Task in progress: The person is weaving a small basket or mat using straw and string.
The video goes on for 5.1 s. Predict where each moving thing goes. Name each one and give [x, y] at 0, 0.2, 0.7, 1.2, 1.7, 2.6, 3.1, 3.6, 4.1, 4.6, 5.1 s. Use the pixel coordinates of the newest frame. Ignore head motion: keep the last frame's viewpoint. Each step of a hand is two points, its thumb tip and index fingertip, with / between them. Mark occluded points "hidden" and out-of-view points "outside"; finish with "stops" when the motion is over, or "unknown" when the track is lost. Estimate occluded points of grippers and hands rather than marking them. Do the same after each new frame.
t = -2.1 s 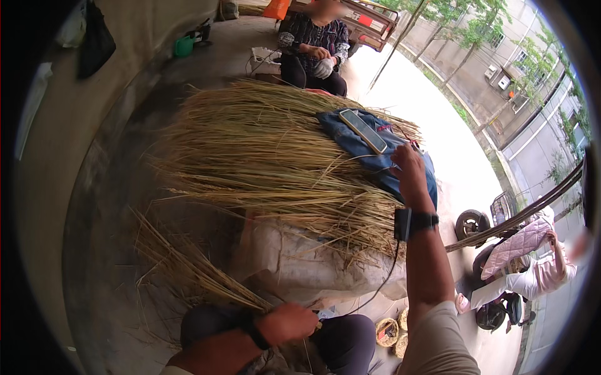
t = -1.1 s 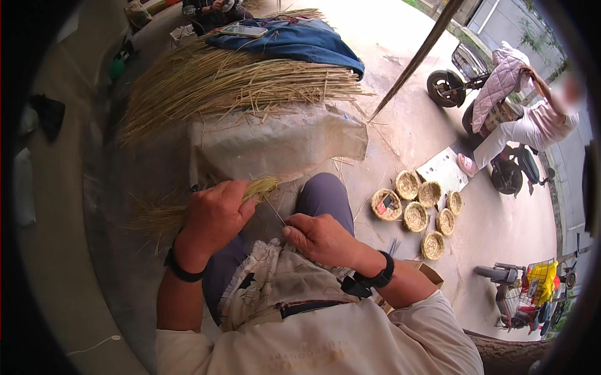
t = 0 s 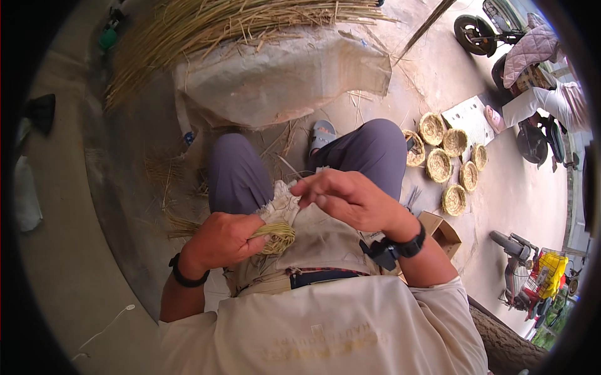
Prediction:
coiled straw basket base: [275, 237] [283, 239] [292, 239] [301, 240] [299, 242] [307, 231] [259, 189] [195, 166] [265, 181] [277, 178] [285, 191]
long metal needle: [289, 167] [265, 175] [322, 219] [336, 166] [310, 227] [304, 282] [296, 255] [287, 228] [279, 200] [282, 194] [262, 172]
thin white string: [306, 178] [303, 177] [302, 176] [300, 175] [304, 169] [312, 157] [330, 165] [305, 181] [320, 161] hidden hidden
left hand: [265, 236]/[253, 231] [273, 241]/[262, 235] [286, 240]/[287, 231] [297, 241]/[288, 236] [284, 240]/[285, 234] [299, 230]/[303, 226] [251, 188]/[248, 189] [186, 169]/[185, 168] [252, 184]/[252, 178] [263, 191]/[261, 179] [273, 203]/[269, 193]
right hand: [318, 199]/[312, 195] [300, 211]/[288, 208] [333, 220]/[342, 226] [316, 191]/[316, 210] [315, 247]/[327, 240] [300, 271]/[291, 272] [403, 177]/[393, 172] [464, 174]/[453, 170] [294, 214]/[284, 213] [290, 208]/[287, 220] [289, 219]/[295, 215]

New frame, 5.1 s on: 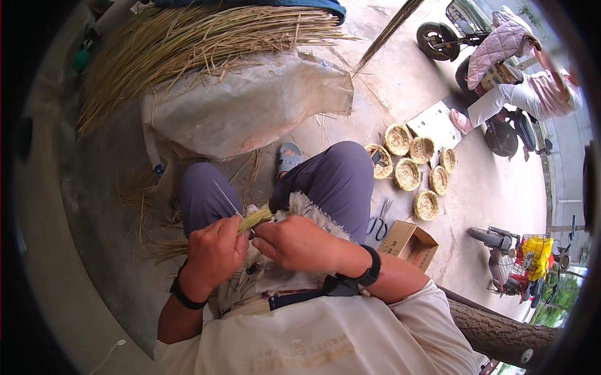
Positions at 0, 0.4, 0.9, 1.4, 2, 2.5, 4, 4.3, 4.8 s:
coiled straw basket base: [254, 219] [258, 241] [237, 238] [197, 235] [247, 270] [255, 271] [256, 270] [259, 272] [255, 264]
long metal needle: [231, 202] [239, 197] hidden hidden [285, 226] [365, 124] [252, 249] [263, 247] hidden
thin white string: hidden hidden hidden [317, 192] [268, 235] [313, 205] [273, 216] [267, 212] [256, 205]
left hand: [245, 232]/[240, 223] [258, 252]/[253, 244] [226, 248]/[219, 242] [187, 241]/[180, 238] [234, 269]/[244, 250] [244, 269]/[255, 253] [243, 265]/[247, 253] [245, 272]/[245, 264] [252, 263]/[257, 249]
right hand: [262, 246]/[267, 242] [243, 216]/[253, 214] [340, 163]/[318, 162] [443, 142]/[435, 133] [286, 239]/[285, 249] [354, 137]/[341, 152] [259, 266]/[268, 258] [266, 268]/[274, 262] [233, 255]/[225, 263]

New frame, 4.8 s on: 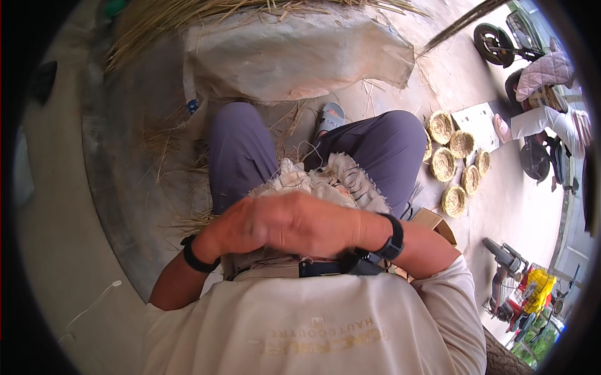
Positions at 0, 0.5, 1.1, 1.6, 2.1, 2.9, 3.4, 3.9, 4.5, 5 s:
coiled straw basket base: [284, 219] [281, 211] [208, 148] [186, 138] [266, 154] [277, 154] [295, 188] [285, 182] [195, 175] [279, 222]
long metal needle: hidden hidden hidden hidden [273, 175] [258, 152] [272, 141] hidden hidden [321, 196]
thin white string: [306, 150] [326, 150] [340, 151] [308, 165] [316, 156] hidden hidden [305, 172] [306, 159] [348, 154]
left hand: [282, 217]/[290, 203] [271, 207]/[264, 207] [197, 152]/[198, 151] [174, 143]/[173, 149] [248, 160]/[249, 148] [257, 167]/[250, 156] [286, 197]/[279, 185] [268, 196]/[268, 179] [184, 179]/[178, 173] [263, 219]/[274, 193]
right hand: [268, 204]/[255, 213] [322, 226]/[308, 221] [466, 150]/[459, 139] [482, 156]/[474, 144] [290, 192]/[286, 185] [284, 187]/[288, 193] [280, 152]/[284, 148] [366, 111]/[347, 111] [517, 147]/[515, 138] [329, 213]/[323, 201]

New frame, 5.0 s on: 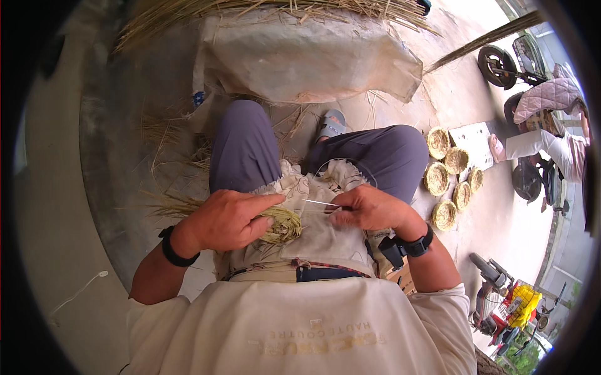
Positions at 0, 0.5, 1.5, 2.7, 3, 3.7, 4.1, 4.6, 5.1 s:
coiled straw basket base: [281, 225] [291, 226] [300, 213] [242, 154] [265, 164] [276, 156] [275, 150] [302, 200] [310, 205]
long metal needle: [322, 202] [299, 167] hidden hidden [281, 182] [281, 174] [288, 176] [291, 151] [315, 135]
thin white string: [352, 163] [320, 173] [299, 148] [289, 168] [314, 157] [315, 159] [312, 164] [308, 171] [303, 177]
left hand: [266, 221]/[278, 196] [281, 222]/[290, 204] [288, 221]/[292, 213] [231, 156]/[227, 153] [250, 167]/[247, 159] [265, 171]/[256, 167] [268, 166]/[258, 161] [295, 201]/[284, 196] [297, 212]/[287, 207]
right hand: [329, 219]/[323, 207] [302, 185]/[299, 199] [283, 245]/[274, 247] [341, 199]/[332, 191] [294, 198]/[290, 194] [290, 188]/[287, 185] [292, 195]/[291, 202] [297, 167]/[306, 165] [309, 153]/[298, 155]

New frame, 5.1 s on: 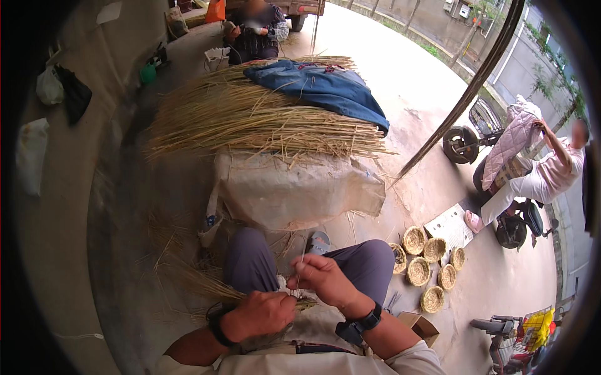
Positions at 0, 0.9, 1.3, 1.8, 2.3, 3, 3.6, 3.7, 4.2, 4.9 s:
coiled straw basket base: [302, 304] [267, 299] [282, 319] [289, 319] [290, 321] [290, 311] [238, 259] [249, 265] [274, 276] [281, 272]
long metal needle: [303, 255] [311, 287] [313, 299] [302, 292] [295, 299] hidden hidden hidden [283, 289] [278, 279]
thin white string: [297, 284] [294, 272] [299, 298] hidden hidden [283, 269] [316, 283] [309, 282] [304, 282] hidden
left hand: [293, 309]/[285, 306] [255, 301]/[256, 288] [272, 316]/[283, 301] [281, 316]/[287, 303] [277, 318]/[279, 313] [282, 310]/[281, 308] [230, 259]/[227, 259] [239, 263]/[236, 261] [264, 276]/[261, 272] [270, 280]/[267, 274]
right hand: [300, 268]/[293, 269] [344, 268]/[330, 255] [321, 314]/[321, 314] [299, 300]/[306, 308] [302, 318]/[307, 316] [290, 344]/[281, 344] [410, 264]/[403, 258] [369, 281]/[361, 277] [296, 299]/[292, 297] [285, 288]/[288, 293]

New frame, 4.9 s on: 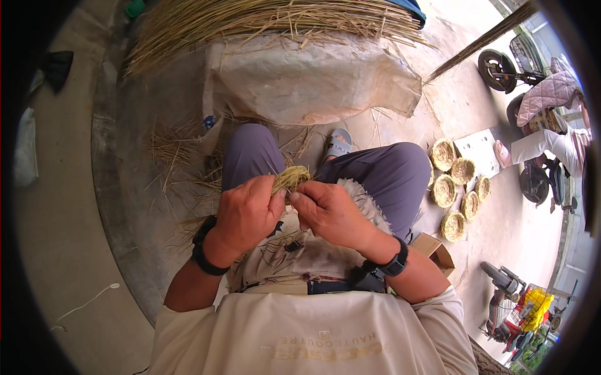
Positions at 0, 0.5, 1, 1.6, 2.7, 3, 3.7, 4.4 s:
coiled straw basket base: [291, 180] [298, 192] [317, 213] [202, 183] [299, 244] [294, 243] [297, 230] [254, 189]
long metal needle: [287, 190] [281, 166] [300, 150] [523, 167] [323, 183] [296, 218] [271, 282] hidden
thin white string: hidden hidden hidden [352, 182] [308, 209] [302, 204] [283, 188] [342, 195]
left hand: [277, 192]/[273, 183] [284, 204]/[281, 192] [301, 226]/[297, 217] [193, 195]/[184, 193] [291, 244]/[299, 223] [279, 243]/[279, 228] [283, 240]/[284, 234] [241, 187]/[234, 193]
right hand: [295, 202]/[300, 209] [307, 189]/[316, 190] [301, 166]/[297, 171] [521, 173]/[516, 159] [324, 186]/[317, 203] [304, 240]/[313, 231] [282, 278]/[269, 274] [432, 169]/[421, 159]

